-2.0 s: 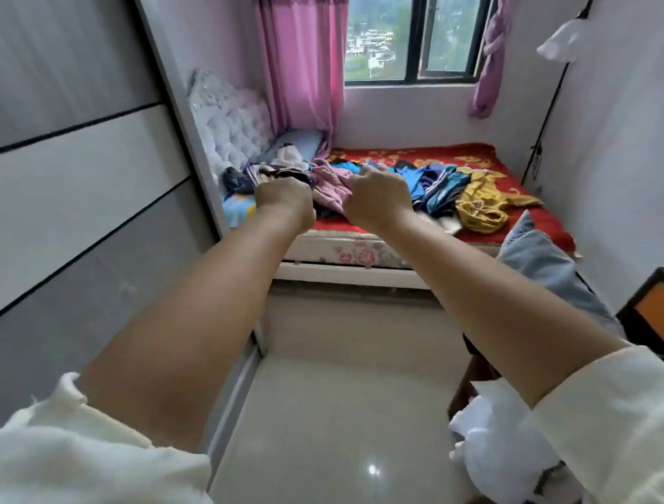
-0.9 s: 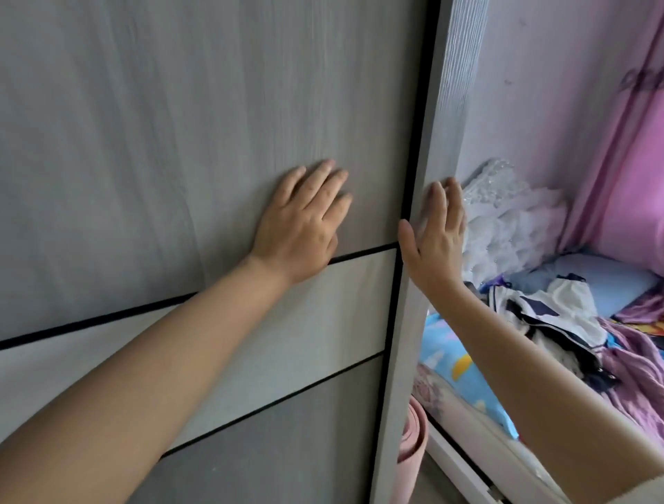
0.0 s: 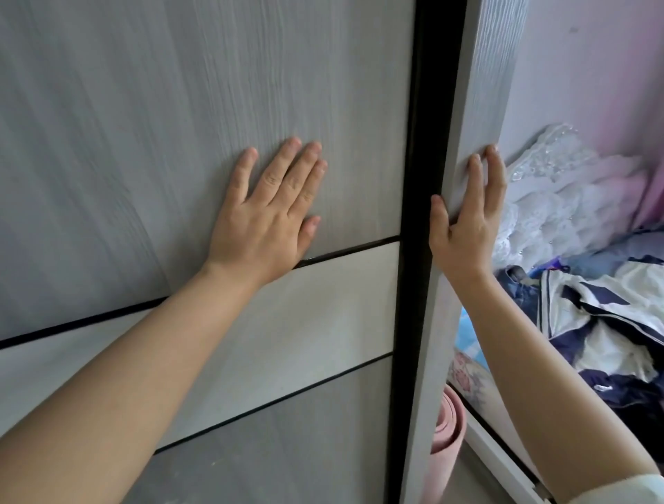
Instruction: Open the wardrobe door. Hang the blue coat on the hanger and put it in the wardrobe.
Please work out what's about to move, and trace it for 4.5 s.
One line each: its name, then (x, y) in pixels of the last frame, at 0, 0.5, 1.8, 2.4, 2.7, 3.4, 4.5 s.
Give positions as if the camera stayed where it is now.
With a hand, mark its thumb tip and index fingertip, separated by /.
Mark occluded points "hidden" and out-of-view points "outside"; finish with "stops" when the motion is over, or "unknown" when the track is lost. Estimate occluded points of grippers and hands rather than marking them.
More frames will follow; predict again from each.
grey sliding wardrobe door: (202, 270) (75, 268) hidden hidden hidden hidden hidden
left hand: (316, 203)/(314, 150) (233, 223)/(226, 162) outside outside outside (297, 380)/(289, 366) outside
right hand: (444, 183)/(475, 153) (345, 213)/(354, 177) outside outside outside (406, 418)/(401, 386) unknown

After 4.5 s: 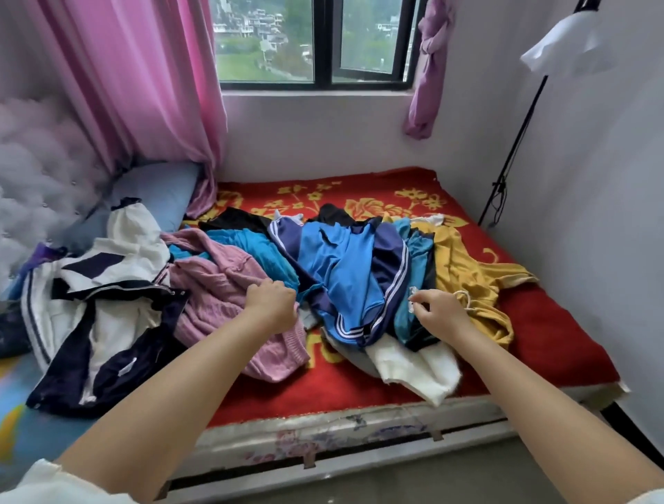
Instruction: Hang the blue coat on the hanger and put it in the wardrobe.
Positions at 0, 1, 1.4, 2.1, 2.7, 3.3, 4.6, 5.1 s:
blue and navy jacket: (342, 270) (347, 266) (341, 256) (343, 202) (365, 221) (344, 235) hidden hidden
left hand: (295, 303)/(289, 294) (350, 337)/(353, 325) (332, 325)/(327, 328) (285, 203)/(303, 191) (353, 253)/(355, 282) (302, 249)/(306, 249) unknown
right hand: (415, 303)/(409, 301) (371, 321)/(360, 314) (366, 294)/(370, 299) (370, 222)/(369, 228) (388, 251)/(395, 256) (388, 262)/(382, 264) unknown

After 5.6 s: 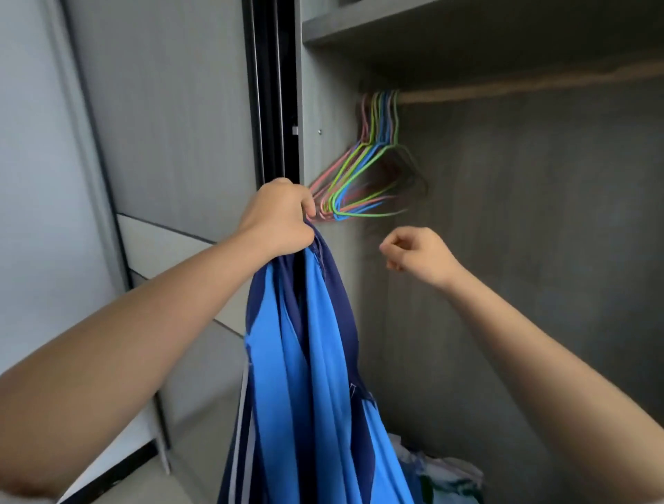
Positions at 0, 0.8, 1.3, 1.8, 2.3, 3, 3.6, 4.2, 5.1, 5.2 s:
blue and navy jacket: (306, 374) (267, 280) (268, 297) (318, 420) outside outside outside outside outside outside
green wire hanger: (384, 179) (378, 169) (416, 183) (521, 418) outside outside outside outside outside outside
left hand: (292, 223)/(311, 211) (281, 181)/(293, 179) (282, 182)/(305, 163) (334, 273)/(350, 275) (451, 410)/(469, 420) (504, 467)/(484, 477) (372, 396)/(373, 400) (354, 465)/(345, 460) outside outside
right hand: (381, 246)/(384, 256) (366, 160)/(367, 163) (417, 182)/(414, 192) (509, 361)/(518, 364) outside outside outside outside outside outside

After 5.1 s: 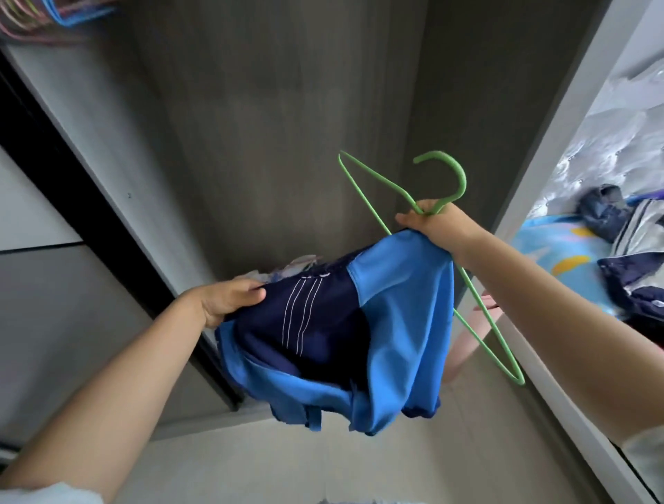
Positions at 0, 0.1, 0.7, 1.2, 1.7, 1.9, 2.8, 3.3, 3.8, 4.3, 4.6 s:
blue and navy jacket: (348, 333) (345, 331) (338, 338) (318, 352) (386, 342) (385, 328) (292, 357) (258, 336) (252, 352) (287, 329) (280, 326)
green wire hanger: (431, 249) (433, 251) (417, 262) (402, 258) (416, 233) (469, 236) (442, 331) (358, 319) (359, 314) (345, 301) (312, 281)
left hand: (265, 304)/(291, 308) (285, 266)/(298, 292) (290, 251)/(277, 260) (292, 293)/(277, 309) (362, 305)/(360, 303) (336, 268)/(345, 267) (267, 236)/(258, 242) (256, 234)/(252, 241) (232, 223)/(203, 220) (292, 243)/(268, 247) (241, 215)/(217, 231)
right hand: (392, 215)/(412, 225) (395, 221)/(416, 230) (391, 238)/(413, 242) (373, 217)/(396, 226) (389, 194)/(417, 206) (433, 199)/(470, 210) (440, 293)/(452, 316) (326, 275)/(344, 299) (326, 269)/(343, 292) (339, 275)/(345, 292) (365, 257)/(346, 265)

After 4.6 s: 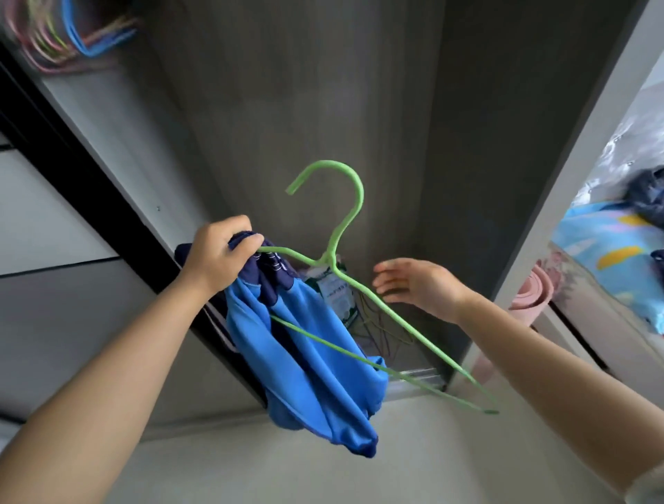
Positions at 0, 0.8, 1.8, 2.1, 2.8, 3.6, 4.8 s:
blue and navy jacket: (301, 343) (244, 389) (292, 332) (320, 315) (333, 290) (340, 266) (416, 270)
green wire hanger: (332, 296) (230, 323) (300, 266) (322, 232) (361, 186) (353, 159) (397, 140)
left hand: (259, 233)/(236, 249) (160, 236)/(143, 241) (207, 226)/(192, 251) (232, 183)/(225, 209) (256, 119)/(247, 138) (227, 97)/(220, 132) (355, 116)/(343, 153)
right hand: (386, 266)/(367, 276) (277, 408)/(263, 434) (392, 257)/(422, 253) (386, 193)/(389, 205) (485, 186)/(487, 174) (390, 136)/(426, 150) (451, 91)/(501, 109)

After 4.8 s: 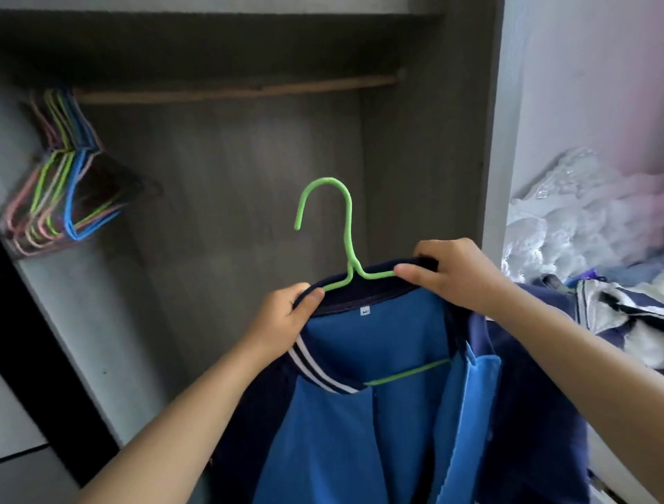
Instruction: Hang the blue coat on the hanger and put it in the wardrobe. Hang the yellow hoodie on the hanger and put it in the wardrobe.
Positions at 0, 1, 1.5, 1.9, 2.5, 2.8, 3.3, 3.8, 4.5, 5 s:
blue and navy jacket: (389, 400) (360, 296) (352, 263) (374, 226) (407, 229) (399, 241) (399, 241) hidden hidden hidden
green wire hanger: (358, 296) (350, 212) (343, 181) (354, 133) (372, 125) (368, 123) hidden hidden hidden hidden
left hand: (325, 284)/(315, 307) (327, 194)/(322, 203) (320, 167)/(315, 173) (326, 124)/(316, 105) (295, 119)/(287, 78) (350, 153)/(345, 143) (622, 208)/(612, 210) outside outside outside
right hand: (390, 263)/(426, 274) (395, 209)/(410, 206) (372, 193)/(375, 193) (410, 132)/(423, 146) (412, 137)/(416, 149) (434, 130)/(444, 135) outside outside outside outside

